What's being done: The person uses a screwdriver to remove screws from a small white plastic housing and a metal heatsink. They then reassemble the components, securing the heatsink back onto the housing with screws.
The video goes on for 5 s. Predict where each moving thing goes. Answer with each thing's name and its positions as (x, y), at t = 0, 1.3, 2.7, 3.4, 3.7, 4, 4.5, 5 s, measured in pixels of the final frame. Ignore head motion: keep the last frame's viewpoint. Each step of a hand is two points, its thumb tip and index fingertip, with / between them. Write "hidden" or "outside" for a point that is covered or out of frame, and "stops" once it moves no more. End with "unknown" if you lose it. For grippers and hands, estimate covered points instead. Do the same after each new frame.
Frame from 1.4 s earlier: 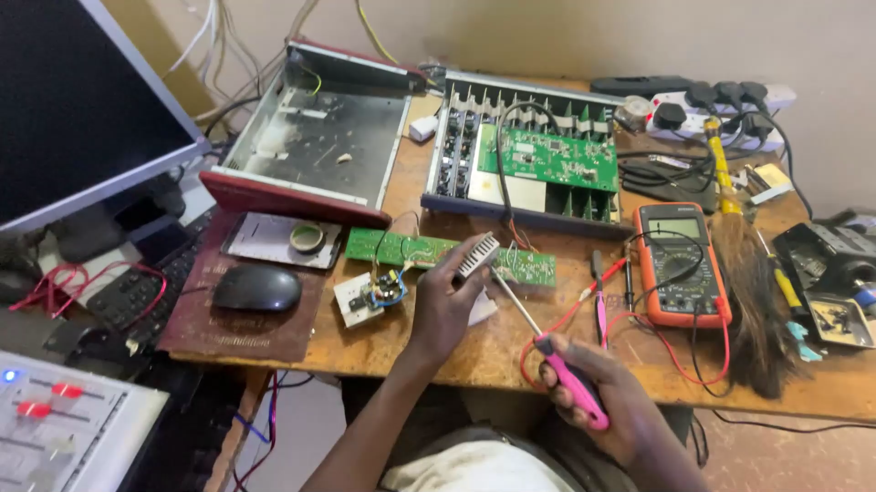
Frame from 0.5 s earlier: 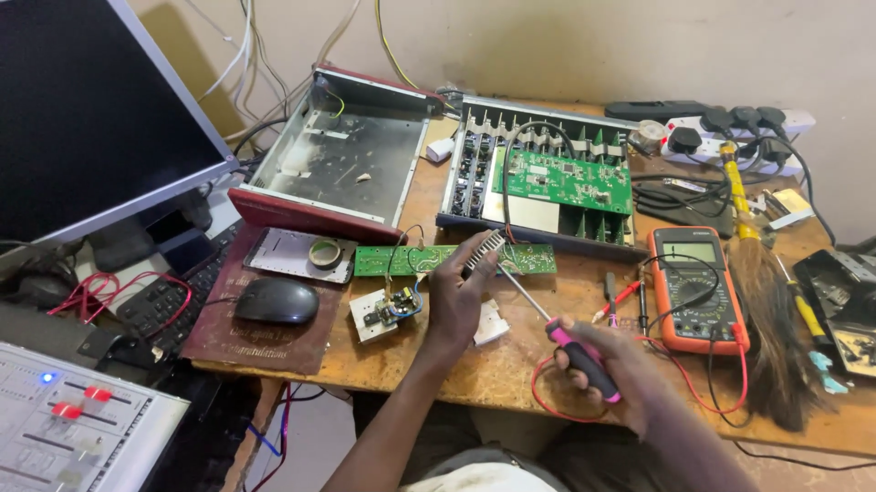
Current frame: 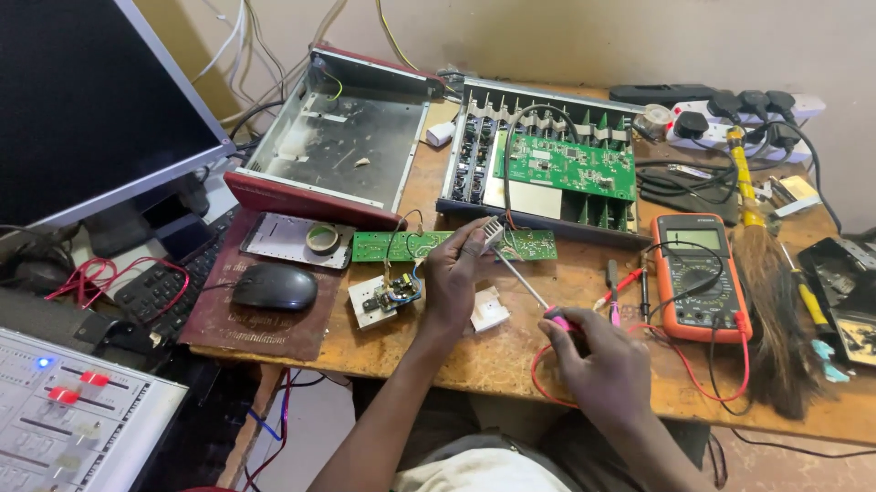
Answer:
left hand: (480, 233)/(487, 216) (477, 234)/(487, 216) (489, 236)/(503, 220) (491, 239)/(506, 225) (488, 239)/(501, 226) (491, 240)/(501, 224) (488, 238)/(499, 225) (501, 257)/(501, 225)
right hand: (547, 328)/(558, 322) (542, 336)/(555, 332) (558, 349)/(556, 325) (554, 340)/(577, 333) (572, 339)/(574, 325) (569, 351)/(584, 315) (566, 345)/(588, 333) (563, 344)/(571, 333)

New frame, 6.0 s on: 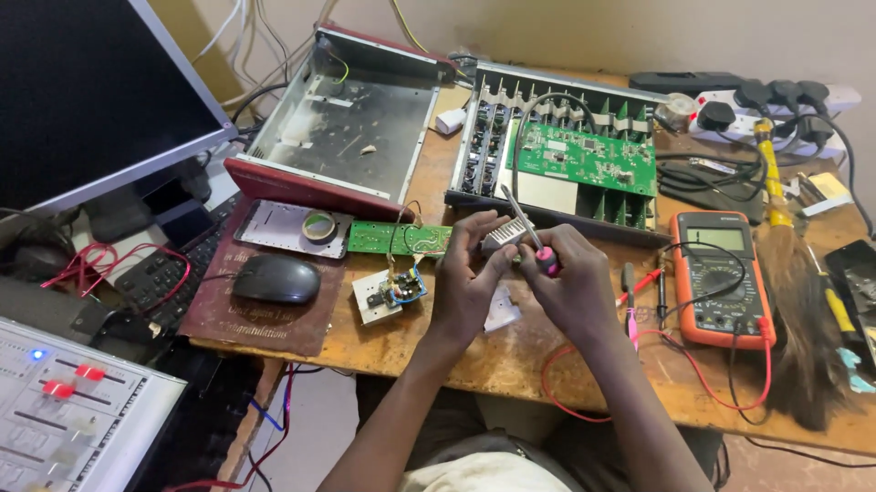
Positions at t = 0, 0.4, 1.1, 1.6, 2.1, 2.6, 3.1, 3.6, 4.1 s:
pink and black screwdriver: (543, 254) (557, 259) (558, 257) (573, 256) (555, 268) (547, 273) stops
finned metal heatsink with holes: (504, 235) (515, 240) (522, 277) (490, 252) (490, 247) stops
left hand: (512, 249)/(497, 213) (514, 261)/(517, 218) (512, 244)/(516, 289) (463, 248)/(486, 228) (461, 246)/(488, 224) (463, 254)/(493, 226) (464, 251)/(492, 227) stops
right hand: (521, 247)/(526, 249) (526, 254)/(530, 255) (528, 257)/(531, 254) (545, 254)/(546, 252) (532, 262)/(532, 262) (521, 263)/(523, 262) (522, 265)/(525, 264) (522, 266)/(523, 259) (516, 269)/(522, 263)

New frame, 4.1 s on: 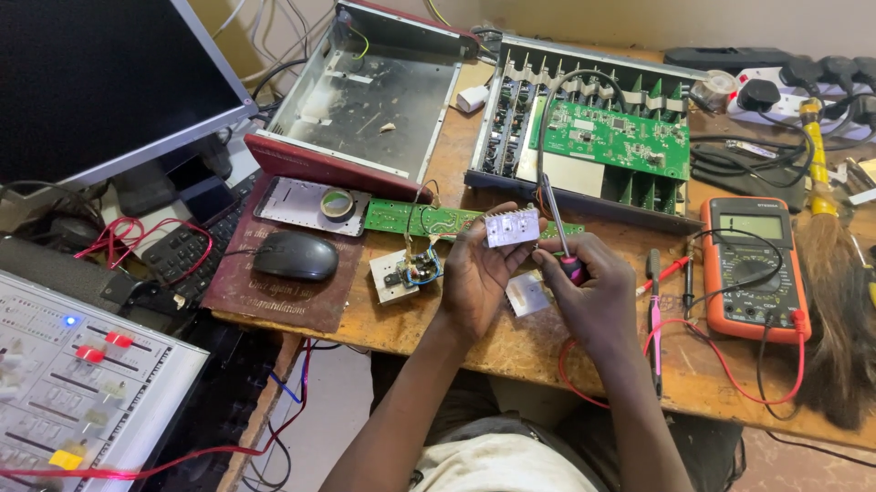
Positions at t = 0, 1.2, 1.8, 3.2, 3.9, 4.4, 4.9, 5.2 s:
pink and black screwdriver: (568, 261) (591, 254) (593, 260) (592, 259) (621, 271) (604, 268) (579, 267) (599, 264)
finned metal heatsink with holes: (512, 227) (517, 224) (522, 246) (386, 251) (473, 309) (409, 281) (288, 177) (295, 173)
left hand: (482, 226)/(512, 206) (493, 203)/(514, 214) (551, 259)/(538, 244) (440, 257)/(431, 245) (460, 325)/(477, 303) (440, 290)/(423, 270) (299, 181)/(292, 186) (306, 183)/(293, 192)
right hand: (536, 252)/(543, 246) (563, 242)/(562, 238) (564, 254)/(564, 244) (567, 257)/(563, 252) (588, 265)/(592, 261) (571, 270)/(571, 257) (546, 268)/(547, 257) (569, 267)/(570, 252)

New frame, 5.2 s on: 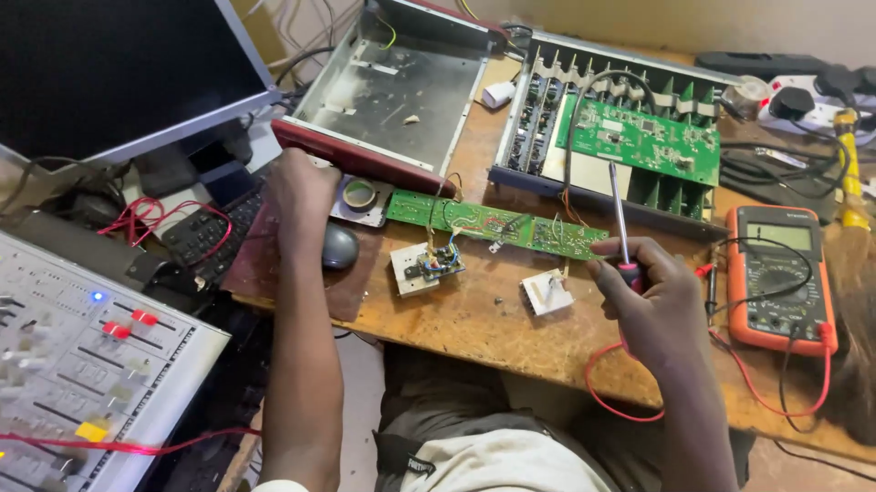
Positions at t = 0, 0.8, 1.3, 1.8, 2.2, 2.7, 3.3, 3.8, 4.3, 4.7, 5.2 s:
pink and black screwdriver: (628, 269) (621, 310) (650, 288) (647, 288) (638, 292) (601, 290) (601, 293) (607, 292) (607, 285) stops
finned metal heatsink with holes: (320, 163) (557, 284) (551, 276) (569, 295) (541, 305) (490, 309) (468, 309) stops
left hand: (331, 174)/(318, 182) (580, 312)/(560, 302) (551, 294)/(543, 282) (563, 308)/(561, 286) (537, 329)/(525, 281) (486, 331)/(490, 292) (565, 314)/(561, 279) (550, 293)/(560, 290) (557, 314)/(566, 300) (574, 359)/(563, 296) (575, 357)/(561, 294)
right hand: (596, 271)/(598, 255) (576, 314)/(572, 299) (610, 290)/(615, 279) (614, 296)/(617, 283) (600, 291)/(601, 282) (578, 295)/(565, 284) (577, 300)/(566, 286) (583, 298)/(572, 285) (582, 298)/(572, 280) (583, 288)/(567, 284) (583, 293)/(565, 285)

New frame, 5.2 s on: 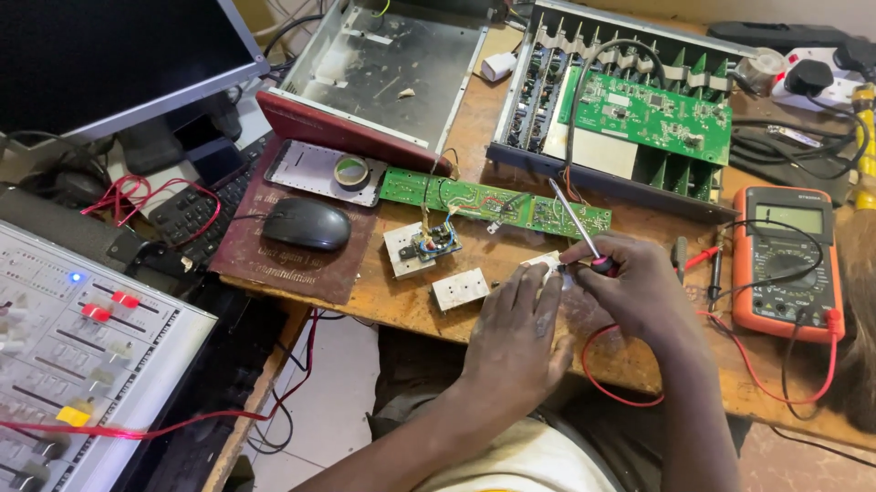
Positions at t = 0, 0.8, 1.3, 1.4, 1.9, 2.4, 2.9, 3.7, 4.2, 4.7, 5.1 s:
pink and black screwdriver: (601, 262) (596, 267) (614, 264) (617, 265) (619, 265) (607, 275) (643, 278) (680, 269) (689, 253) (702, 255) (567, 260)
white square heatsink block: (543, 265) (550, 277) (556, 278) (557, 279) (559, 284) (556, 283) (551, 284) (552, 278) (552, 279) (555, 278) (554, 285)
left hand: (570, 339)/(557, 275) (536, 297)/(537, 262) (565, 267)/(563, 258) (565, 267)/(564, 259) (574, 267)/(567, 261) (559, 265)/(550, 259) (546, 268)/(547, 268) (547, 276)/(546, 273) (549, 279)/(544, 267) (547, 277)/(551, 272) (544, 275)/(546, 275)
right hand: (579, 274)/(561, 265) (573, 279)/(561, 265) (580, 269)/(574, 254) (583, 269)/(577, 254) (585, 270)/(580, 258) (576, 268)/(584, 231) (669, 301)/(634, 249) (679, 276)/(668, 248) (677, 243)/(700, 222) (673, 244)/(691, 225) (576, 287)/(570, 263)

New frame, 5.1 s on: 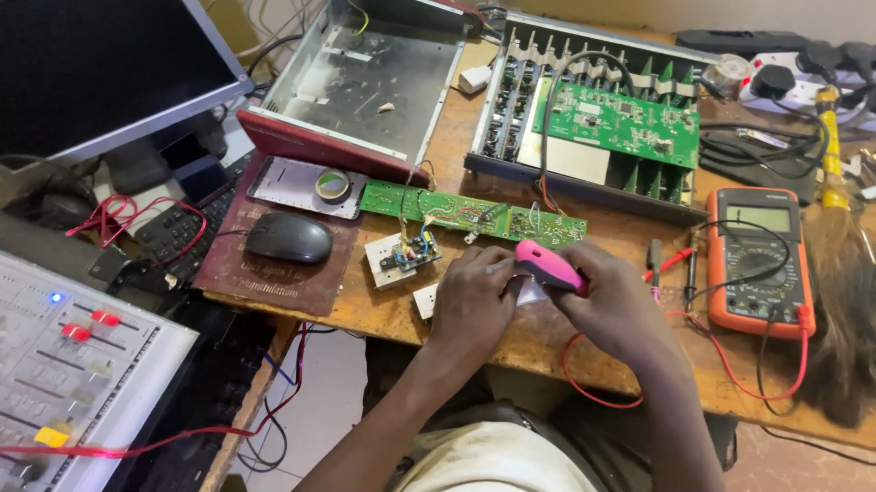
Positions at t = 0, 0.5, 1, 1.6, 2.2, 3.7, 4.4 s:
pink and black screwdriver: (542, 265) (544, 259) (547, 259) (614, 230) (601, 233) (584, 222) (568, 221)
left hand: (523, 281)/(525, 280) (521, 287)/(524, 281) (528, 287)/(528, 279) (528, 286)/(527, 279) (527, 283)/(529, 280) (539, 276)/(553, 263) (540, 276)/(553, 261)
right hand: (552, 291)/(545, 268) (555, 287)/(545, 268) (549, 287)/(543, 260) (606, 228)/(616, 213) (592, 231)/(600, 223) (555, 234)/(610, 182) (565, 223)/(574, 174)

